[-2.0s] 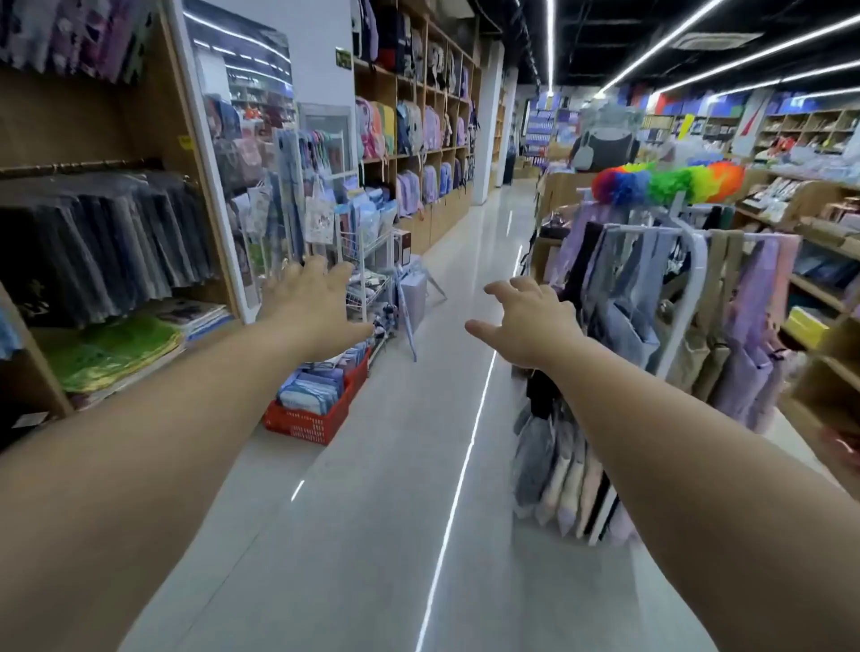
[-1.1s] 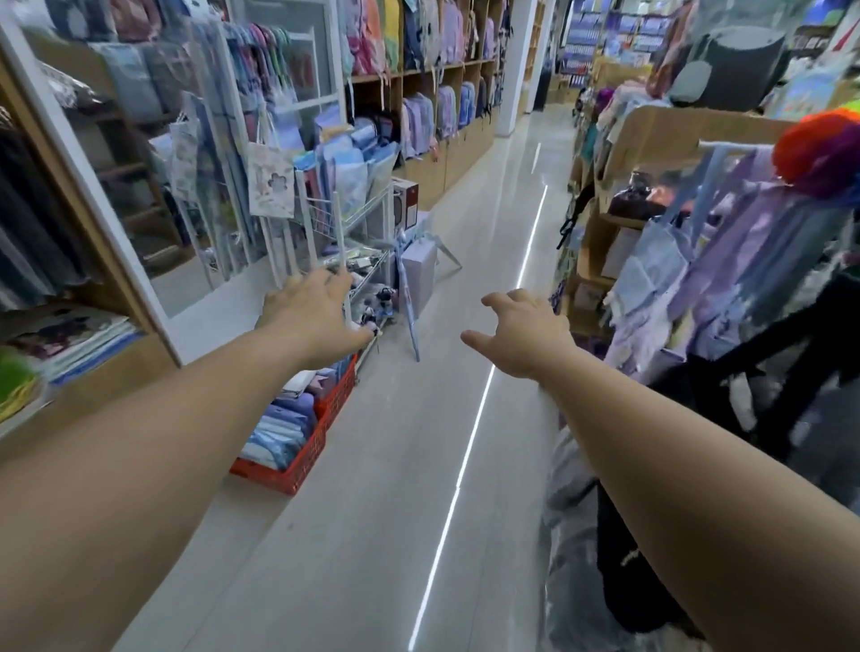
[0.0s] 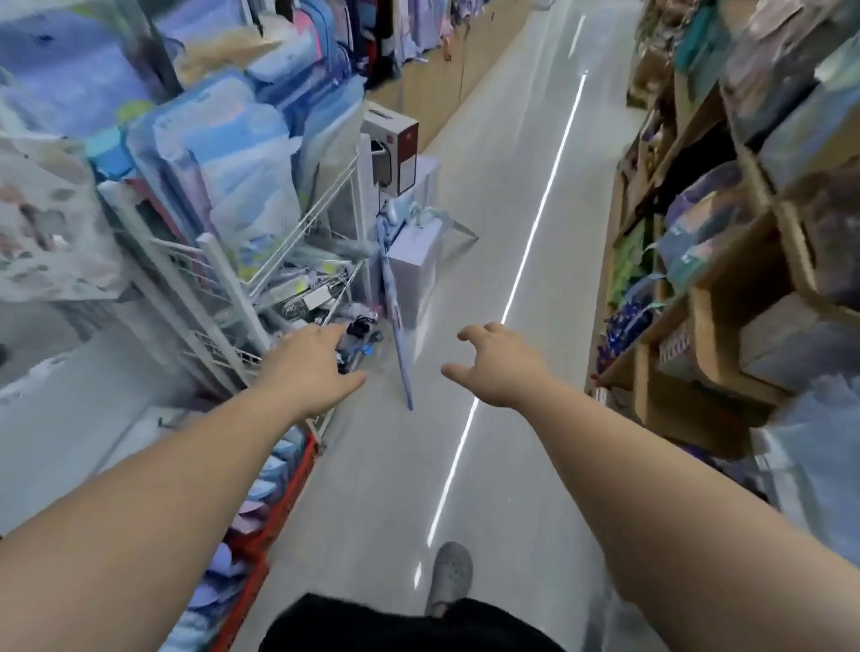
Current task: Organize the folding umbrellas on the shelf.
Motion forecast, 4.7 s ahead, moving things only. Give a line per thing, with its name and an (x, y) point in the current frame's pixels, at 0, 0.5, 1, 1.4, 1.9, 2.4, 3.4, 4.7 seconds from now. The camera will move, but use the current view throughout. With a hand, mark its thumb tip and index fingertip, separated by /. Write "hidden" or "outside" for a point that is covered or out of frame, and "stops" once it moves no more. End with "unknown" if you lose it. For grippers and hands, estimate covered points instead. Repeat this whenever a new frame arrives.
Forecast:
brown patterned folding umbrella: hidden (312, 294) (312, 294) (312, 294) (312, 294) (322, 297) (327, 296) (346, 263)
pale green printed folding umbrella: hidden hidden hidden (291, 283) (291, 283) (276, 296) (271, 300) (308, 247)
left hand: (372, 375)/(342, 327) (373, 274)/(350, 263) (344, 270)/(316, 269) (318, 301)/(286, 299) (306, 313)/(272, 302) (313, 302)/(279, 302) (317, 309)/(283, 305) (321, 286)/(299, 283)
right hand: (445, 363)/(462, 332) (414, 255)/(419, 242) (368, 254)/(360, 248) (329, 282)/(311, 272) (313, 304)/(288, 284) (282, 301)/(266, 288) (282, 305)/(262, 286) (320, 240)/(312, 238)

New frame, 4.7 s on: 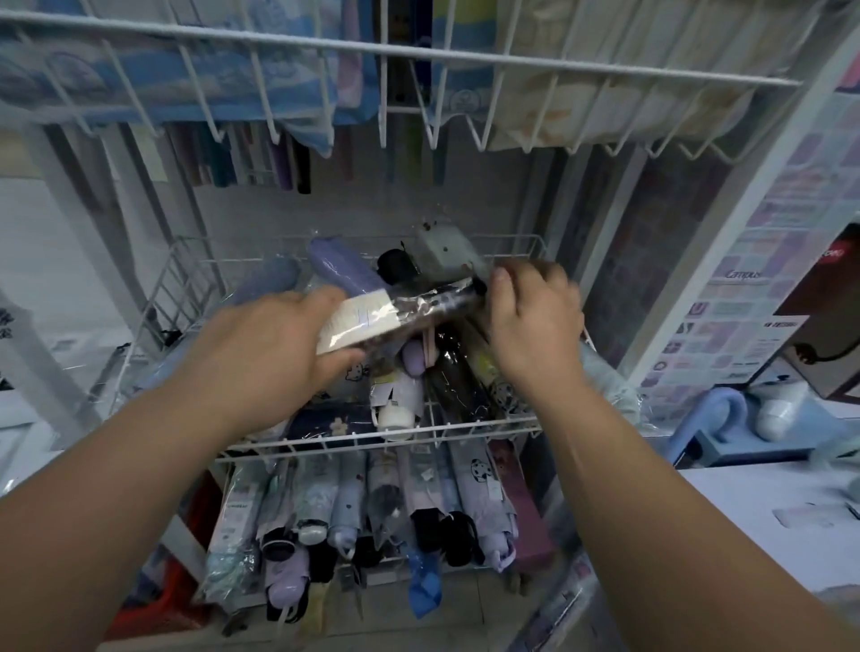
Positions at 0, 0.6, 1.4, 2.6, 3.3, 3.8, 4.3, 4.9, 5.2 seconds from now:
brown patterned folding umbrella: (396, 313) (429, 294) (459, 317) stops
pale green printed folding umbrella: (457, 262) (497, 318) stops
purple folding umbrella: (352, 273) (352, 273) (334, 297) (384, 306) (520, 273) (517, 254) (534, 280) stops
white plastic-wrapped folding umbrella: hidden (284, 362) (284, 362) (330, 325) (372, 286) (441, 296) (435, 297) (394, 293) (385, 285)
light periwinkle folding umbrella: (255, 289) (255, 289) (229, 320) (280, 305) (321, 267) (389, 263) (393, 327) (325, 298) (324, 297)
steel blue folding umbrella: hidden hidden hidden (214, 350) (214, 350) (214, 350) (214, 350) (272, 331) (285, 334)
left hand: (365, 351)/(342, 304) (406, 311)/(426, 296) (234, 378)/(235, 311) (331, 399)/(300, 334) (371, 351)/(340, 303) (470, 333)/(421, 264) (399, 336)/(391, 288) (284, 381)/(285, 349) (269, 357)/(277, 327)
right hand: (501, 270)/(501, 266) (429, 300)/(429, 254) (346, 342)/(299, 277) (383, 344)/(391, 287) (511, 274)/(511, 270) (509, 283)/(502, 258) (408, 324)/(404, 280) (327, 371)/(324, 337) (378, 366)/(344, 329)

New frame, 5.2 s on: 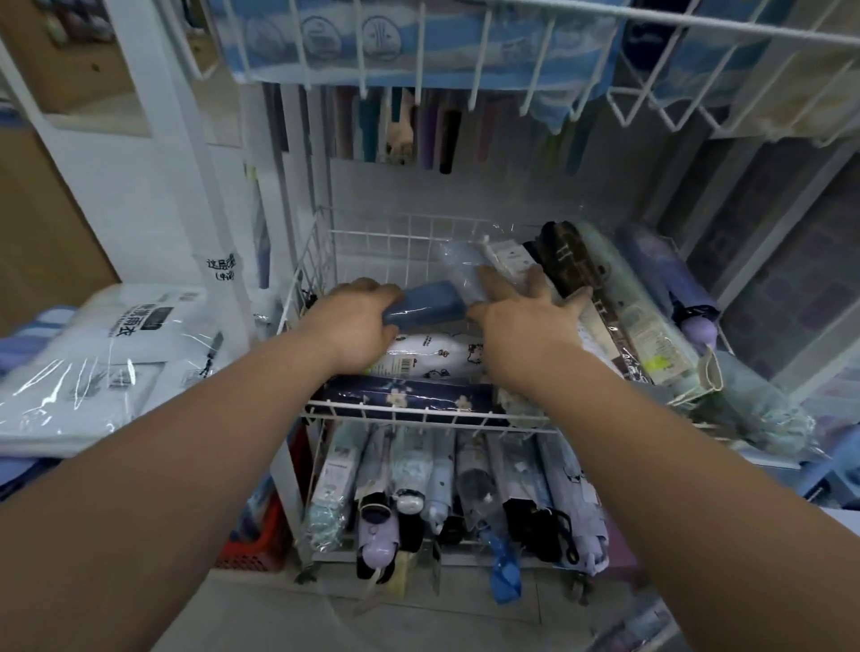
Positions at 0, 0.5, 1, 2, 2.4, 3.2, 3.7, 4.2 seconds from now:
white plastic-wrapped folding umbrella: (517, 272) (526, 274) (554, 308) (545, 330) (555, 327) (640, 287) (633, 272) (631, 288)
light periwinkle folding umbrella: (468, 276) (473, 275) (465, 262) (587, 235) (643, 259) (674, 253) (662, 235) (690, 283)
left hand: (394, 329)/(399, 301) (406, 322)/(397, 295) (392, 317)/(387, 284) (538, 308)/(513, 281) (594, 334)/(543, 271) (671, 281)/(641, 244) (587, 278)/(568, 241) (394, 333)/(389, 298)
right hand: (500, 351)/(466, 310) (504, 349)/(473, 301) (468, 330)/(442, 306) (592, 271)/(585, 202) (619, 279)/(640, 231) (689, 278)/(683, 237) (622, 276)/(644, 228) (436, 367)/(444, 342)

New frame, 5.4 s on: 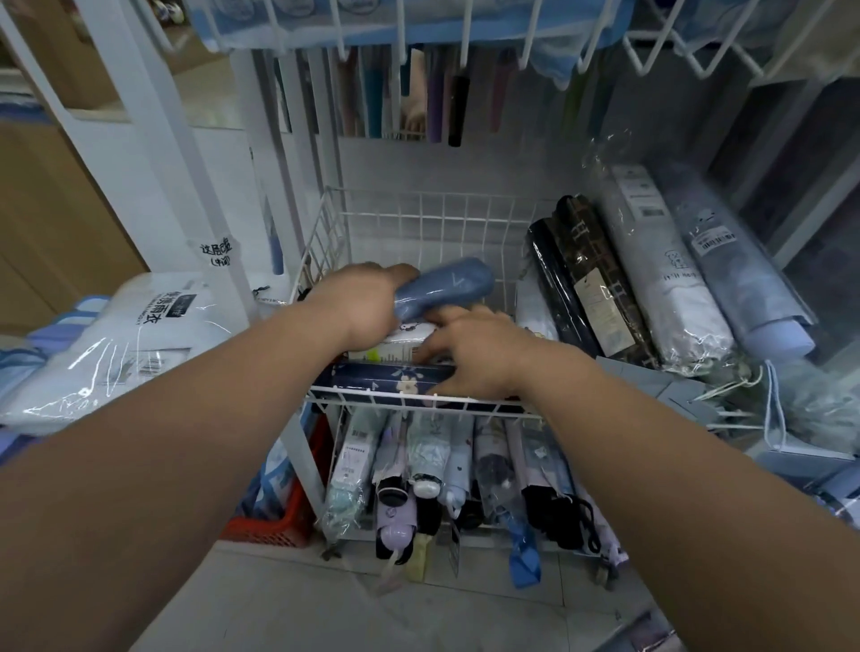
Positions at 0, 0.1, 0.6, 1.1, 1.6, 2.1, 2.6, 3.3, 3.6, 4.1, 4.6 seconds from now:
steel blue folding umbrella: (423, 292) (424, 294) (418, 291) (435, 287) (376, 273) (368, 273) (383, 279) (387, 267) (380, 270) (380, 275) (362, 273)
white Hello Kitty umbrella with red end: (394, 343) (394, 343) (414, 340) (416, 342) (387, 346) (405, 342) (423, 340) (474, 264) (484, 265) (462, 251) (417, 262)
left hand: (402, 313)/(413, 272) (390, 315)/(417, 271) (414, 389)/(423, 315) (414, 308)/(409, 275) (388, 263)/(364, 227) (362, 263)/(354, 225) (381, 282)/(372, 240) (386, 275)/(378, 229) (379, 279)/(369, 251) (403, 338)/(377, 271) (366, 337)/(370, 276)
right hand: (417, 395)/(409, 362) (439, 400)/(427, 364) (453, 381)/(445, 338) (449, 337)/(468, 317) (383, 312)/(396, 246) (450, 354)/(460, 338) (477, 349)/(467, 320) (492, 224)/(541, 165) (495, 211)/(582, 145) (457, 236)/(527, 167) (403, 281)/(446, 208)

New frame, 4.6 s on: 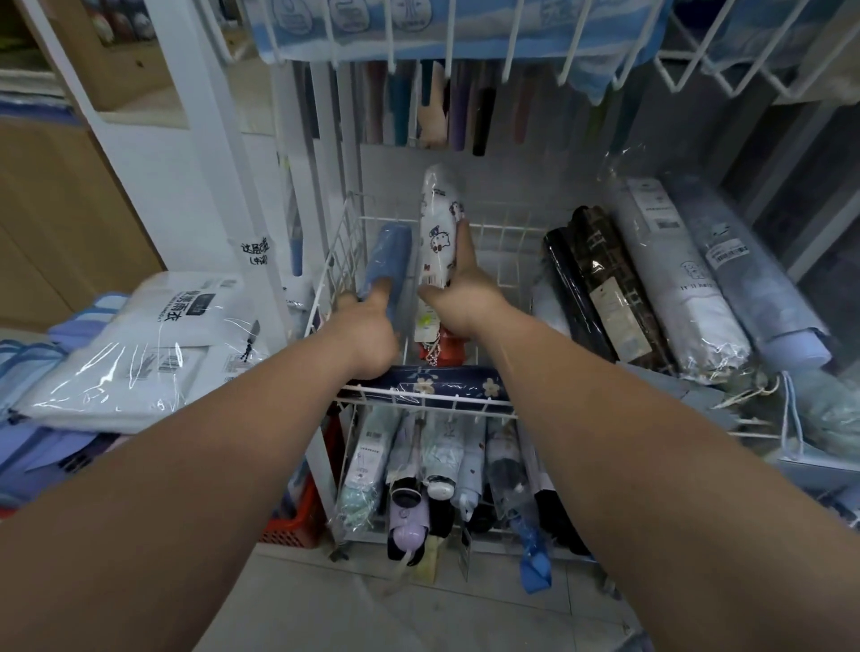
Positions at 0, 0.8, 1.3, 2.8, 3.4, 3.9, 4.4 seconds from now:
steel blue folding umbrella: (387, 276) (405, 295) stops
white Hello Kitty umbrella with red end: (439, 266) (526, 275) (536, 293) (448, 318) (460, 318) stops
navy floral folding umbrella: (430, 386) (482, 383) (475, 346) (411, 310) (425, 281) (421, 277) (430, 304)
pale cartoon umbrella with white handle: (548, 307) (548, 307) (548, 307) (548, 307) (560, 354) (535, 341) (497, 306)
left hand: (386, 339)/(391, 279) (461, 398)/(453, 384) (453, 356)/(442, 354) (412, 316)/(413, 280) (491, 349)/(487, 304) (476, 362)/(475, 302) (478, 362)/(469, 301)
right hand: (424, 284)/(467, 215) (508, 274)/(538, 215) (522, 298)/(530, 235) (434, 328)/(448, 275) (531, 337)/(539, 326) (502, 345)/(508, 324) (480, 334)/(475, 321)

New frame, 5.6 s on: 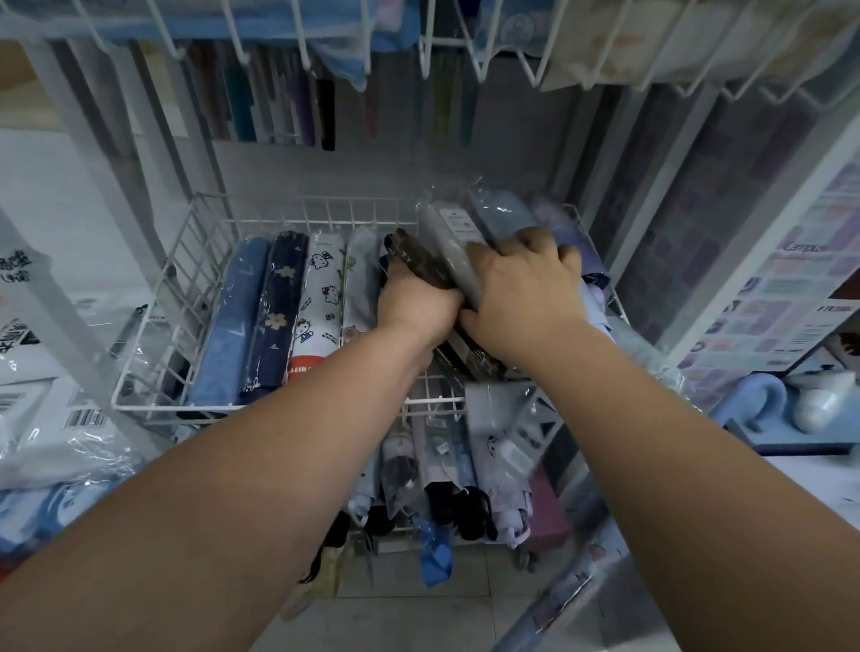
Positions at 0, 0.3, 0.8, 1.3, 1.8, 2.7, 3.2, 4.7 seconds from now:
brown patterned folding umbrella: (430, 272) (414, 288) (226, 281) (195, 267) (179, 249) (180, 302) stops
white plastic-wrapped folding umbrella: (460, 249) (450, 262) (345, 265) (229, 293) (200, 308) (199, 294) stops
light periwinkle folding umbrella: (517, 229) (517, 229) (517, 229) (517, 229) (517, 229) (400, 283) (413, 298) (243, 303)
black folding umbrella: (330, 289) (330, 289) (330, 289) (330, 289) (330, 289) hidden hidden (365, 297)
left hand: (464, 287)/(443, 269) (415, 261)/(417, 233) (243, 244)/(230, 191) (227, 289)/(211, 278) (212, 285)/(230, 287) (417, 308)/(409, 263) (415, 295)/(409, 259) (313, 295)/(333, 282)
right hand: (465, 303)/(477, 255) (459, 306)/(472, 261) (412, 305)/(407, 251) (294, 266)/(307, 235) (247, 297)/(264, 270) (418, 310)/(430, 278) (417, 296)/(423, 265) (427, 329)/(432, 314)

